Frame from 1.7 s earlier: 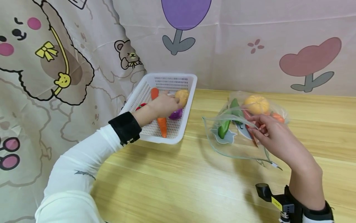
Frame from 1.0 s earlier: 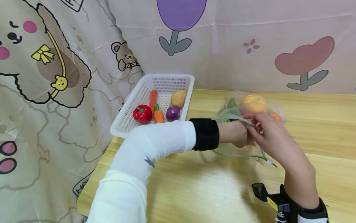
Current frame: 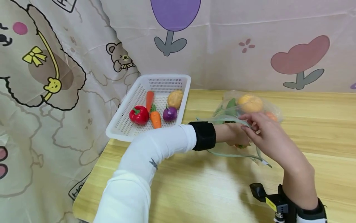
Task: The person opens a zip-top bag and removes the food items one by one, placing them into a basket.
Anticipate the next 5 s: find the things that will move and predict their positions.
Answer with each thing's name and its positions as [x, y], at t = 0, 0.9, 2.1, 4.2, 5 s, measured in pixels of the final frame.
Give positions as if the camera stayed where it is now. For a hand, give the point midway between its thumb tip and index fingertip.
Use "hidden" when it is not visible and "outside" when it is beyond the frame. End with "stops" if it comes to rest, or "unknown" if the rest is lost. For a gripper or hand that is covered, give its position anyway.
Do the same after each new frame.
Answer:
long orange-red carrot: hidden [204, 143] [152, 121] stops
small orange pumpkin: [270, 118] [270, 118] hidden [269, 122] [250, 133]
left hand: [241, 143] [218, 152] [169, 127] [230, 141] [245, 137]

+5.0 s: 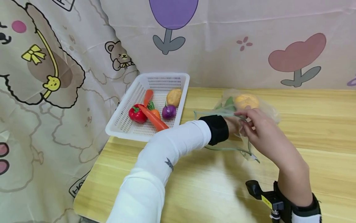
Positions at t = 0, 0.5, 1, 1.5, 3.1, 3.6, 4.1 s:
clear zip-top bag: [240, 119] [238, 119] [236, 122] [234, 122] [236, 119] [236, 118] [241, 122]
small orange pumpkin: [247, 131] [236, 138] [211, 142] [173, 117] [165, 119] stops
left hand: [243, 135] [239, 144] [218, 145] [179, 118] unknown
right hand: [242, 120] [244, 120] [253, 118] [252, 118] [245, 123] [246, 130] [218, 167]

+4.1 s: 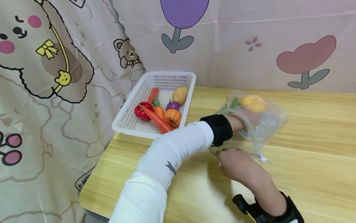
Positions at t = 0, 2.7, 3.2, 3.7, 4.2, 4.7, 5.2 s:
clear zip-top bag: [249, 123] [239, 120] [240, 118] [236, 109] [236, 110] [234, 113] [234, 112]
yellow pumpkin: [253, 104] [238, 133] [239, 131] [241, 129] [243, 127] [171, 116] [164, 113]
right hand: [225, 167] [254, 133] [250, 131] [260, 117] [271, 115] [268, 114] [267, 113]

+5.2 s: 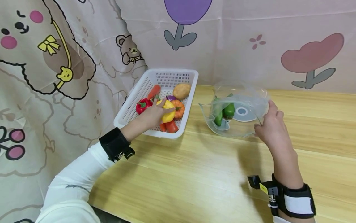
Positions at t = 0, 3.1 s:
left hand: [170, 115] [247, 128]
right hand: [271, 113] [264, 120]

